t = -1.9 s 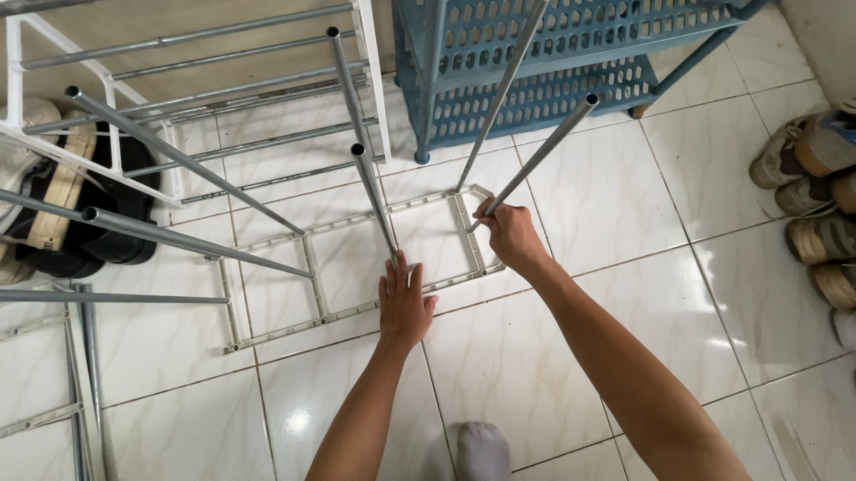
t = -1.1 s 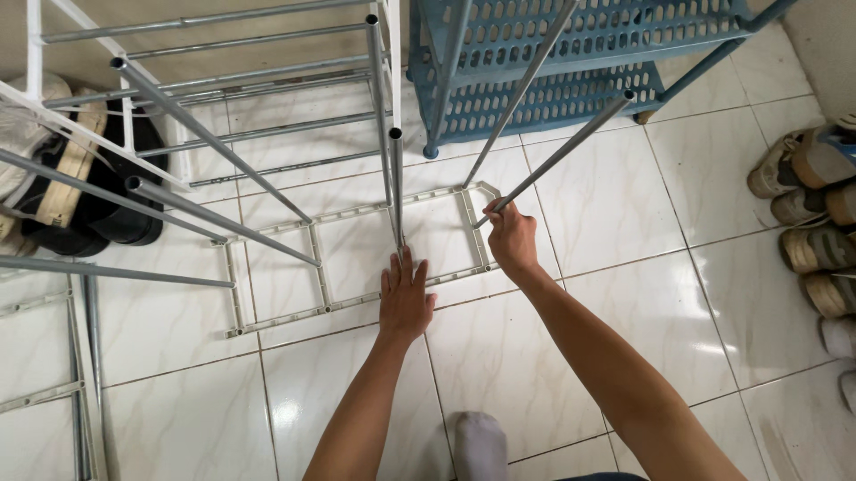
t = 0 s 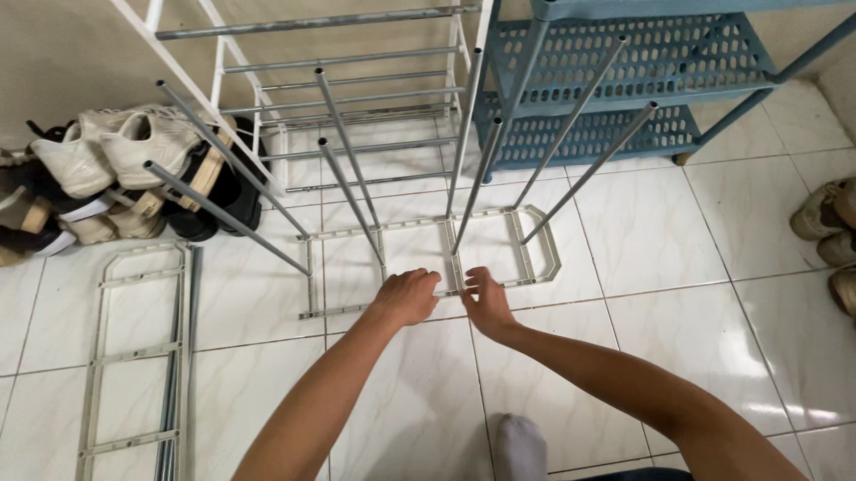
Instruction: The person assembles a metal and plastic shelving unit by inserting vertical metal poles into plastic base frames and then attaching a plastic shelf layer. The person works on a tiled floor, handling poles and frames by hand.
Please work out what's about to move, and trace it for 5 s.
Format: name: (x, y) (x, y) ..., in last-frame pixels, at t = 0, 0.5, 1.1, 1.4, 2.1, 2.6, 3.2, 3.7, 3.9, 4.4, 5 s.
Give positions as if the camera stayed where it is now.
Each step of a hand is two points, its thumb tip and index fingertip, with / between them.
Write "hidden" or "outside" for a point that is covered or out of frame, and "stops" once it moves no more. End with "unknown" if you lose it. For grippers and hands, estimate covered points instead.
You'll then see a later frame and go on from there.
gray metal pole: (183, 358) (183, 358) (183, 358) (183, 358) (216, 345) (226, 333) (240, 330) (257, 287) (286, 246) (518, 213) (658, 230)
left hand: (433, 297)/(432, 286) (298, 320)/(300, 305) (199, 364)/(183, 344) (184, 373)/(168, 355) (182, 364)/(163, 348) (208, 361)/(209, 352) (226, 342)/(228, 328) (279, 314)/(277, 304) (322, 294)/(318, 287) (505, 281)/(503, 266) (475, 304)/(491, 282)
right hand: (463, 290)/(471, 273) (323, 354)/(315, 335) (238, 354)/(229, 331) (227, 355)/(218, 335) (210, 355)/(201, 341) (222, 343)/(237, 331) (216, 345)/(232, 331) (288, 315)/(290, 319) (359, 313)/(355, 305) (498, 295)/(499, 294) (577, 268)/(566, 267)

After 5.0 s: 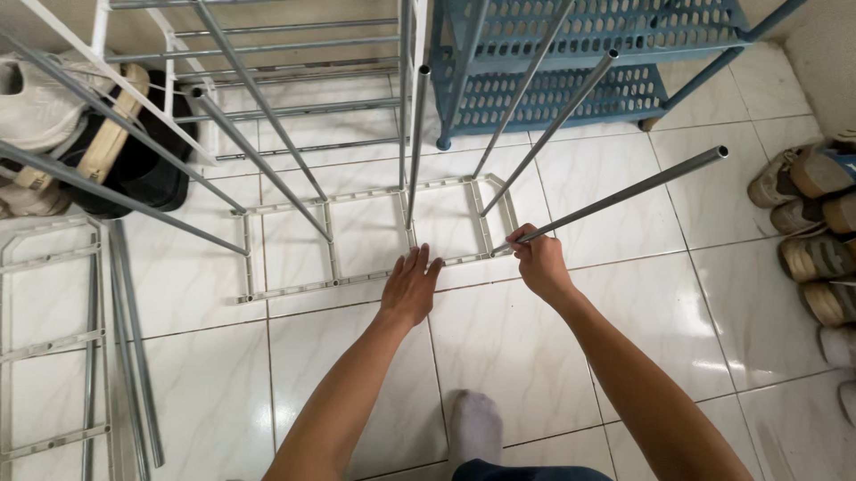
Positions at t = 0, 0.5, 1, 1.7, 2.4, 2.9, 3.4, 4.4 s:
gray metal pole: (609, 202) (589, 199) (562, 190) (559, 198) (569, 188) stops
gray metal pole: (138, 343) (138, 343) (138, 343) (138, 343) (138, 343) (138, 343) (145, 341) (194, 306)
left hand: (418, 285)/(435, 260) (409, 273)/(425, 254) (407, 273)/(419, 250) (408, 273)/(418, 249) (383, 280)/(395, 259) (205, 313)/(214, 296) (137, 378)/(131, 366) (179, 340)/(173, 342)
right hand: (523, 244)/(512, 243) (510, 238)/(501, 239) (498, 230)/(493, 230) (493, 231)/(488, 231) (423, 282)/(427, 272) (256, 294)/(255, 285) (197, 349)/(198, 338) (231, 350)/(234, 327)

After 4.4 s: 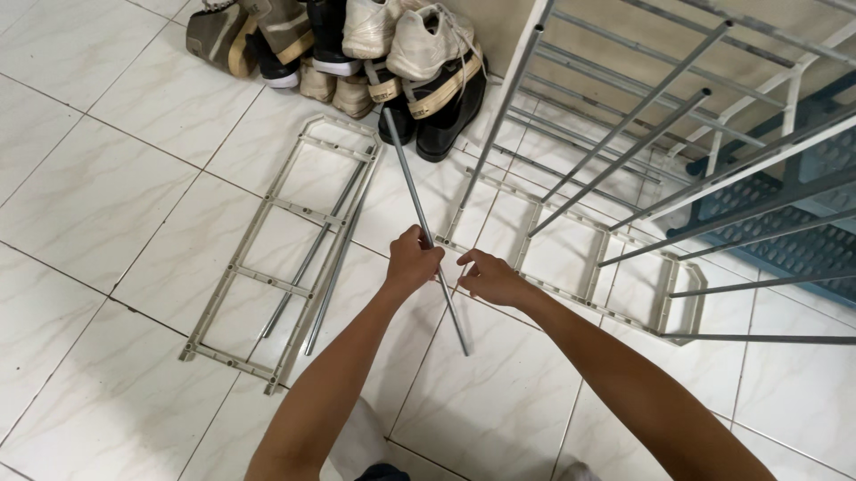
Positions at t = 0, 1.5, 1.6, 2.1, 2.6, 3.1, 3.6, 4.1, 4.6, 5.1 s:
gray metal pole: (427, 232) (739, 265) (729, 264) (714, 265) (705, 270) (705, 278) (708, 268) (704, 269) (703, 266) (691, 294)
left hand: (437, 251)/(429, 250) (540, 306)/(562, 279) (538, 308)/(562, 279) (542, 309)/(562, 276) (544, 312)/(565, 277) (545, 314)/(565, 276) (544, 312)/(564, 275) (544, 314)/(562, 277) (544, 312)/(563, 275) (546, 300)/(554, 279)
right hand: (462, 282)/(462, 266) (630, 293)/(625, 293) (630, 292)/(625, 289) (628, 289)/(622, 289) (621, 291)/(617, 288) (618, 291)/(615, 289) (617, 289)/(615, 287) (614, 288)/(615, 287) (615, 288)/(615, 288) (573, 326)/(578, 316)

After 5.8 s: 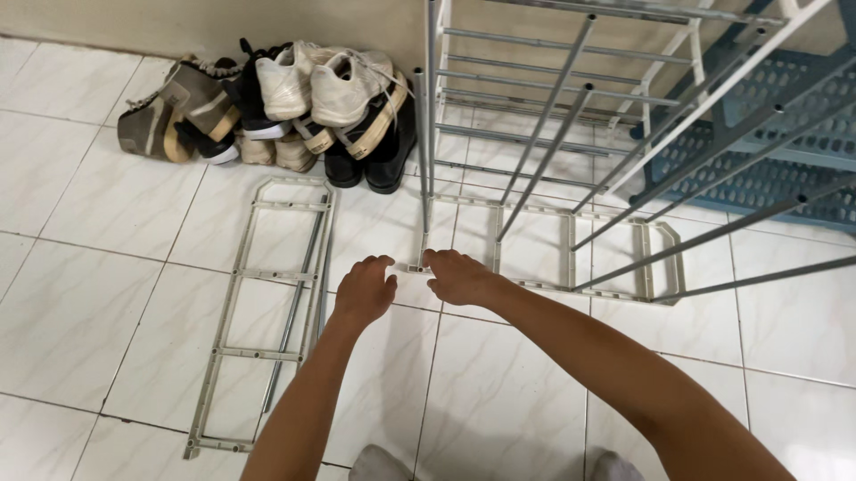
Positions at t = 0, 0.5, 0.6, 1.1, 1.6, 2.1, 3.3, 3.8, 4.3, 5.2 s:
gray metal pole: (322, 294) (322, 294) (322, 294) (322, 294) (322, 294) (301, 292) (318, 286) (339, 254) (391, 210) (502, 185)
left hand: (392, 280)/(390, 264) (360, 287)/(353, 267) (359, 288)/(353, 270) (358, 290)/(348, 274) (358, 291)/(344, 276) (312, 286)/(298, 268) (313, 284)/(308, 270) (336, 272)/(328, 268) (413, 231)/(411, 228) (525, 219)/(524, 215)
right hand: (432, 284)/(429, 267) (392, 291)/(388, 267) (390, 290)/(387, 267) (396, 294)/(391, 272) (393, 295)/(388, 272) (351, 288)/(343, 272) (353, 283)/(335, 265) (363, 286)/(360, 269) (445, 273)/(453, 275) (525, 294)/(518, 263)

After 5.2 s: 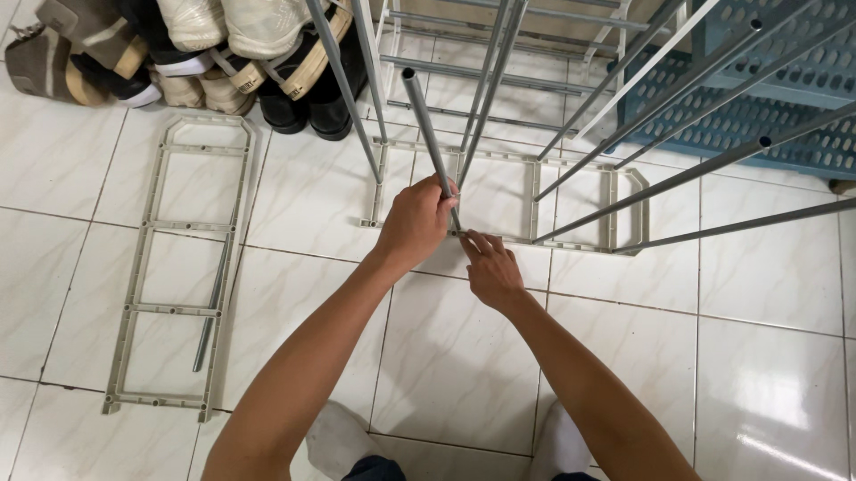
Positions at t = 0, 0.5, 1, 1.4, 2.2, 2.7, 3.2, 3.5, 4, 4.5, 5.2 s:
gray metal pole: (435, 154) (424, 164) (435, 167) (483, 163) (478, 165) (479, 165) (482, 162) stops
left hand: (453, 197)/(452, 192) (449, 203)/(448, 196) (452, 205)/(452, 197) (465, 201)/(473, 194) (467, 203)/(470, 193) (468, 200)/(469, 197) (475, 196)/(467, 193) (469, 199)/(472, 196) (474, 200)/(464, 195) (471, 205)/(473, 198) (478, 204)/(463, 196)

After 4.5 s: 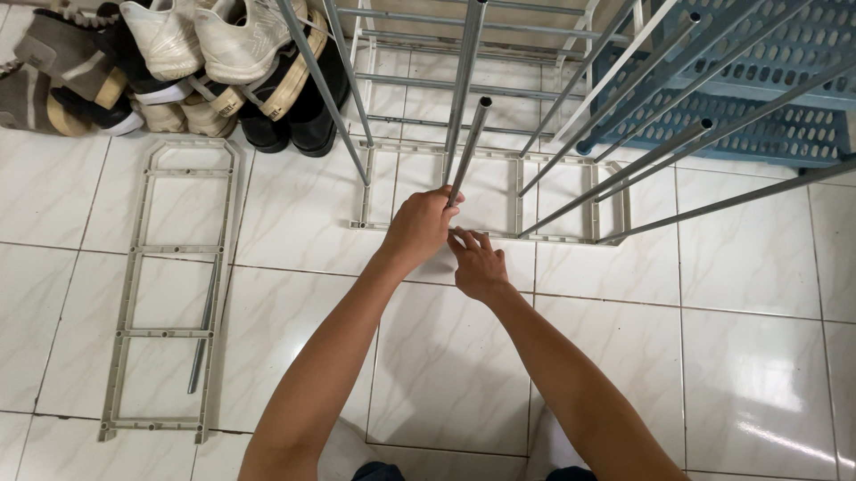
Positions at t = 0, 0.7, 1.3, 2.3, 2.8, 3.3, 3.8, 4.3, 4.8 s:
gray metal pole: (464, 164) (464, 160) (503, 178) stops
gray metal pole: (210, 294) (210, 294) (210, 294) (250, 291) (284, 277) (325, 255) (297, 189) (262, 162) (288, 170)
ladder-shaped off-white plastic frame: (171, 290) (171, 290) (171, 290) (185, 311) (193, 307) (192, 308) (208, 303) stops
left hand: (455, 206)/(457, 200) (462, 205)/(448, 199) (315, 242)/(304, 227) (227, 284)/(216, 278) (233, 284)/(220, 271) (250, 268)/(225, 255) (354, 251)/(359, 259) (324, 208)/(320, 201) (330, 213)/(326, 210)
right hand: (469, 271)/(449, 235) (467, 272)/(450, 239) (352, 284)/(348, 260) (234, 271)/(248, 266) (261, 271)/(273, 263) (313, 263)/(320, 251) (300, 223)/(300, 203) (385, 261)/(374, 232) (385, 269)/(371, 233)

